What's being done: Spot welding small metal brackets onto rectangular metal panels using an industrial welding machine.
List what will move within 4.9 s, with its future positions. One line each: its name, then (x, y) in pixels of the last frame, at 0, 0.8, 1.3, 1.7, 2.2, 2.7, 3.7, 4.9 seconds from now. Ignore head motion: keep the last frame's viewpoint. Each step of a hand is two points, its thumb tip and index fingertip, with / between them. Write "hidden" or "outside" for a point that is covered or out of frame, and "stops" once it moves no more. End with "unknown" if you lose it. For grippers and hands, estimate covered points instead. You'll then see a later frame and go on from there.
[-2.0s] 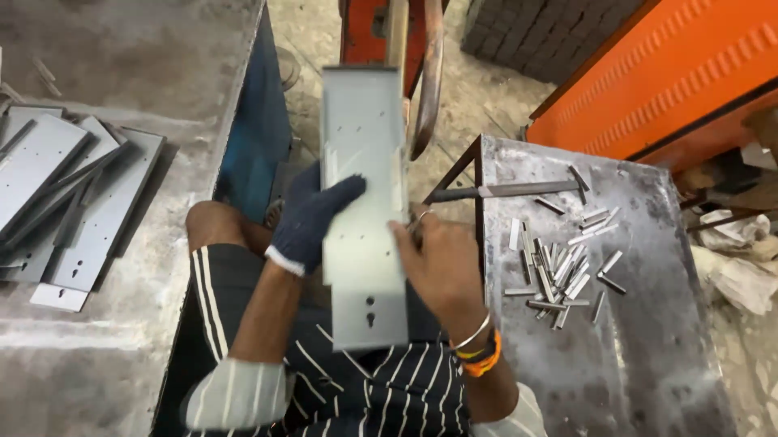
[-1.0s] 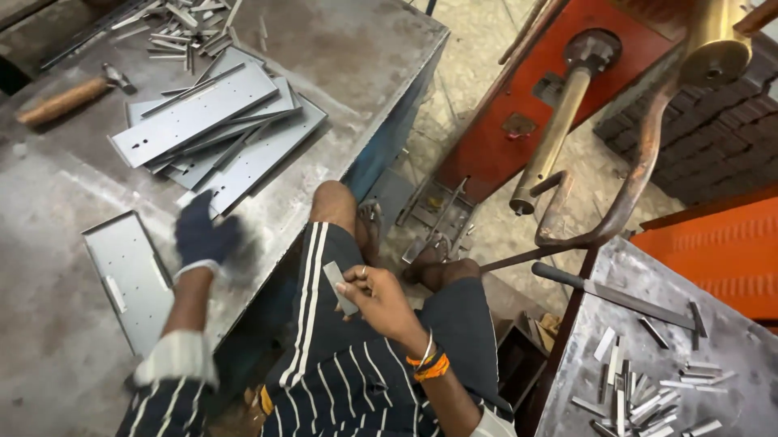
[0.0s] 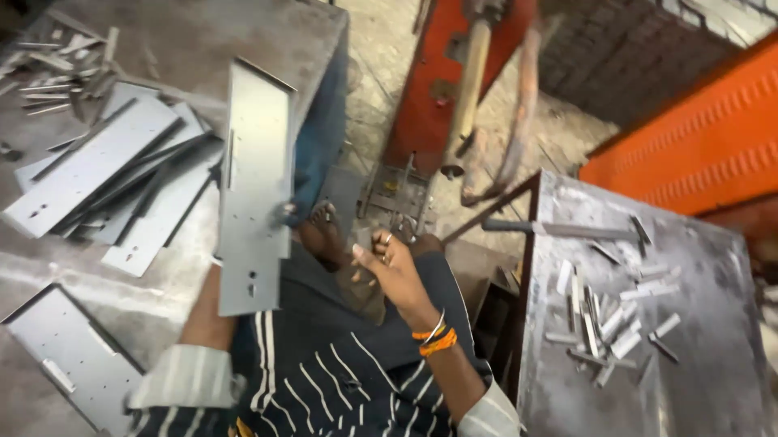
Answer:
rectangular metal panel: (257, 188) (442, 261) (445, 252) (428, 260) (418, 251) (419, 250) (458, 258) (453, 214)
flat metal spacer piece: (362, 243) (409, 254) (440, 261) (449, 250) (448, 246) (446, 242) (487, 249) (485, 241)
small metal bracket: hidden hidden (457, 250) (447, 265) (441, 261) (455, 229) (504, 223) (496, 200)
left hand: (273, 193)/(273, 183) (397, 232)/(405, 236) (424, 257)/(429, 254) (415, 255)/(420, 248) (410, 250)/(411, 251) (404, 241)/(406, 235) (443, 245)/(443, 224) (440, 201)/(443, 186)
right hand: (361, 253)/(359, 246) (571, 300)/(576, 302) (435, 261)/(447, 258) (449, 252)/(450, 245) (424, 269)/(427, 249) (442, 240)/(456, 224) (481, 233)/(488, 247) (470, 239)/(481, 236)

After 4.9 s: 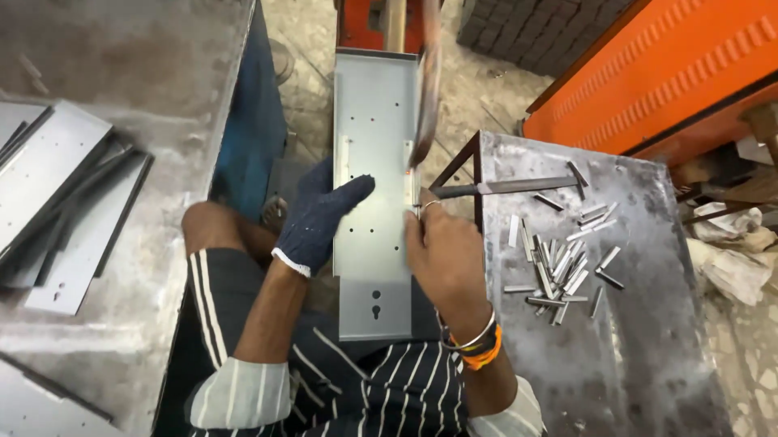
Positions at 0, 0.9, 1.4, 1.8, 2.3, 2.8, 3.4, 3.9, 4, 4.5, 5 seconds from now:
rectangular metal panel: (374, 194) (25, 408) stops
rectangular metal panel: (91, 237) (91, 237) (101, 223) (169, 238) (133, 163) (308, 230) (374, 243) (376, 252) (376, 254) (387, 245) (365, 242)
flat metal spacer piece: (419, 216) (161, 309) (224, 267) (235, 261) (266, 203) hidden hidden hidden hidden (406, 252) (410, 240)
small metal bracket: (408, 172) outside (21, 368) (21, 368) (21, 368) hidden hidden hidden hidden hidden hidden
small metal bracket: hidden hidden hidden hidden hidden hidden hidden (528, 226) (533, 224) (390, 239) (366, 234)
left hand: (367, 184)/(370, 168) outside (152, 252)/(115, 236) (225, 251)/(196, 243) (134, 184)/(132, 173) (278, 209)/(296, 203) (349, 218)/(355, 220) (349, 227)/(355, 231) (349, 228)/(356, 230) (374, 243)/(377, 241) (361, 247)/(365, 243)
right hand: (404, 217)/(416, 212) (164, 314)/(167, 315) (224, 268)/(225, 268) (236, 260)/(236, 263) (266, 207)/(265, 205) (394, 209)/(395, 230) (508, 239)/(522, 242) (530, 230)/(536, 231) (532, 230)/(536, 229) (401, 251)/(412, 247) (377, 243)/(376, 227)

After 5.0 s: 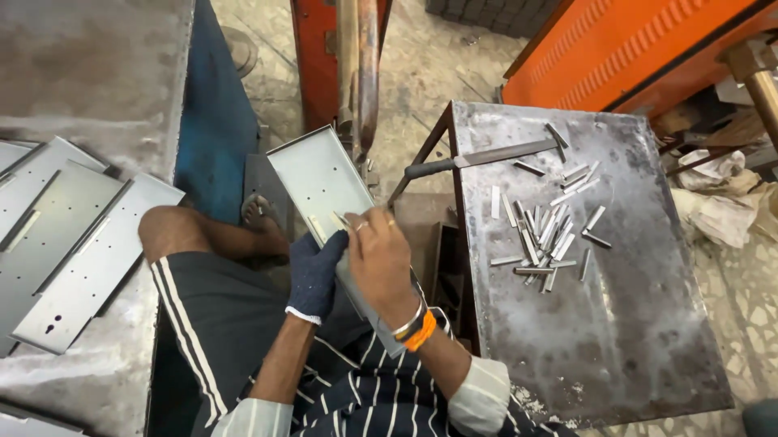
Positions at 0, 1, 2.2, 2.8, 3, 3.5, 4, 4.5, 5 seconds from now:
rectangular metal panel: (340, 231) (347, 207) (339, 150) (274, 215) (167, 277) outside hidden hidden hidden
rectangular metal panel: (100, 261) (100, 261) (100, 261) (100, 261) (100, 261) (100, 261) (125, 259) (69, 170) (354, 235)
flat metal spacer piece: (389, 224) (395, 189) hidden hidden hidden (235, 288) (255, 279) (287, 244) (502, 244)
small metal bracket: (342, 222) (385, 164) (370, 116) (299, 175) hidden hidden hidden hidden hidden
left hand: (341, 236)/(345, 231) (344, 193)/(342, 175) (332, 129)/(334, 110) (259, 212)/(254, 193) (158, 274)/(144, 273) outside (163, 255)/(97, 217) (107, 181)/(46, 160) (333, 217)/(333, 206)
right hand: (354, 231)/(351, 214) (382, 183)/(386, 163) (378, 169)/(384, 151) (292, 196)/(323, 209) (225, 287)/(256, 288) (225, 286)/(250, 293) (249, 277)/(268, 282) (286, 242)/(301, 250) (487, 245)/(505, 236)

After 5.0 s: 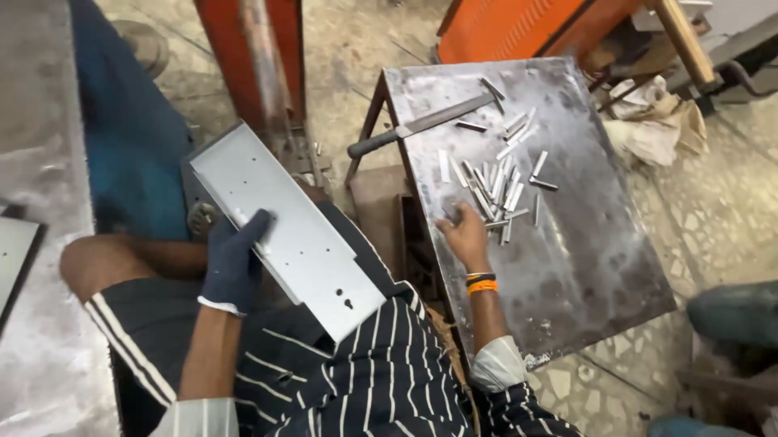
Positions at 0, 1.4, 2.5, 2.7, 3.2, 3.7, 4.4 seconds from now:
rectangular metal panel: (287, 231) (261, 229) (240, 217) (238, 202) (220, 140) (221, 195) outside
flat metal spacer piece: (451, 212) hidden (313, 191) (318, 186) hidden hidden (121, 376)
small metal bracket: hidden (281, 224) (297, 165) (294, 155) (268, 103) (275, 145) hidden
left hand: (260, 215)/(259, 203) (282, 235)/(284, 222) (251, 194)/(243, 166) (248, 184)/(232, 151) (225, 120)/(214, 92) (230, 181)/(223, 154) outside
right hand: (436, 216)/(453, 204) (298, 238)/(296, 220) (299, 187)/(308, 167) (298, 182)/(306, 154) (300, 166)/(304, 145) (304, 220)/(303, 182) (113, 378)/(149, 370)

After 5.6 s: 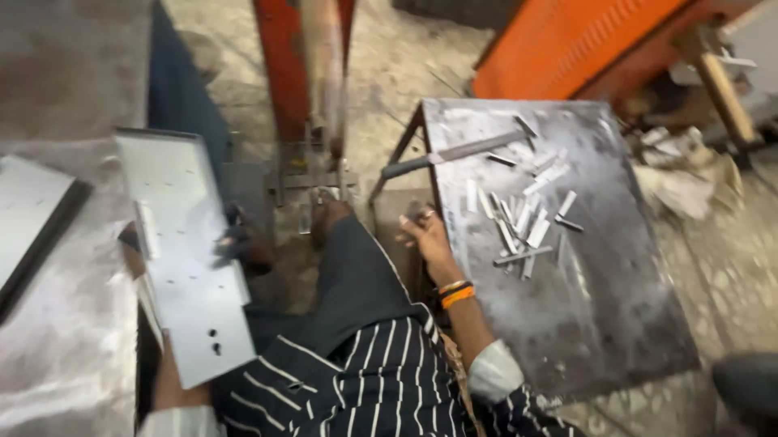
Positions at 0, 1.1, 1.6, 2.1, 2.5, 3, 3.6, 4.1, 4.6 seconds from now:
rectangular metal panel: (185, 255) (345, 253) (339, 244) (307, 254) (309, 252) (308, 235) (285, 173) (290, 202) (158, 300)
flat metal spacer piece: (416, 215) hidden (353, 245) (361, 236) (370, 226) (370, 209) (360, 186) hidden hidden
small metal bracket: hidden (484, 205) (337, 233) (323, 246) (356, 201) (357, 186) (336, 130) (353, 177) hidden
left hand: (160, 223)/(172, 230) (315, 230)/(324, 224) (333, 243)/(336, 234) (313, 250)/(311, 237) (317, 238)/(318, 221) (314, 213)/(315, 193) (292, 144)/(296, 126) (304, 171)/(300, 152) (172, 268)/(152, 258)
right hand: (405, 219)/(410, 215) (479, 207)/(488, 208) (350, 248)/(360, 239) (333, 255)/(332, 234) (359, 224)/(366, 210) (352, 197)/(365, 199) (356, 194)/(357, 163) (363, 213)/(376, 222) (238, 274)/(266, 278)

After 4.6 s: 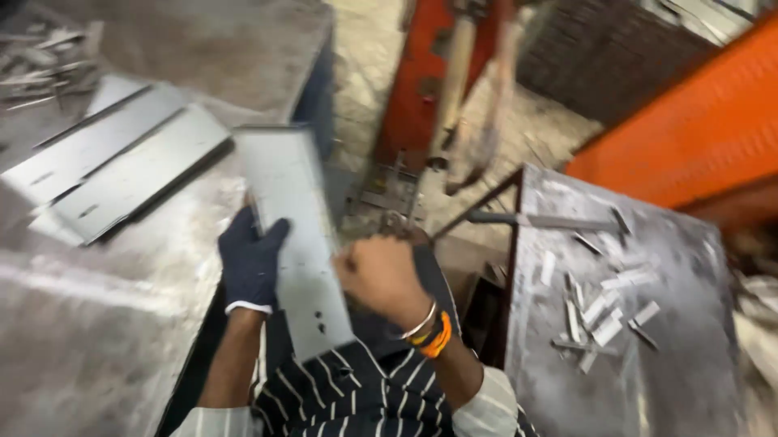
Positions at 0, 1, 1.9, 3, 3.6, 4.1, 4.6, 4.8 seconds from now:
rectangular metal panel: (292, 243) outside hidden hidden hidden hidden hidden hidden
rectangular metal panel: (140, 174) (151, 168) (237, 158) (438, 271) (434, 277) (432, 280) stops
flat metal spacer piece: hidden (309, 275) (388, 258) hidden hidden hidden hidden hidden
small metal bracket: (547, 267) (547, 267) (547, 267) (547, 267) (569, 249) (563, 264) hidden hidden
long thin metal strip: (589, 347) (589, 347) (589, 347) (589, 347) (589, 347) (589, 347) (624, 250) (652, 231)
left hand: (284, 224)/(271, 210) (196, 180)/(136, 146) (230, 155)/(222, 141) (407, 251)/(405, 242) (402, 256)/(401, 248) (402, 260)/(401, 252) stops
right hand: (339, 248)/(356, 261) (312, 278)/(317, 285) (391, 262)/(386, 253) (551, 262)/(561, 264) (545, 260)/(554, 266) (550, 261)/(568, 268) (604, 252)/(595, 259) (592, 271)/(593, 279)

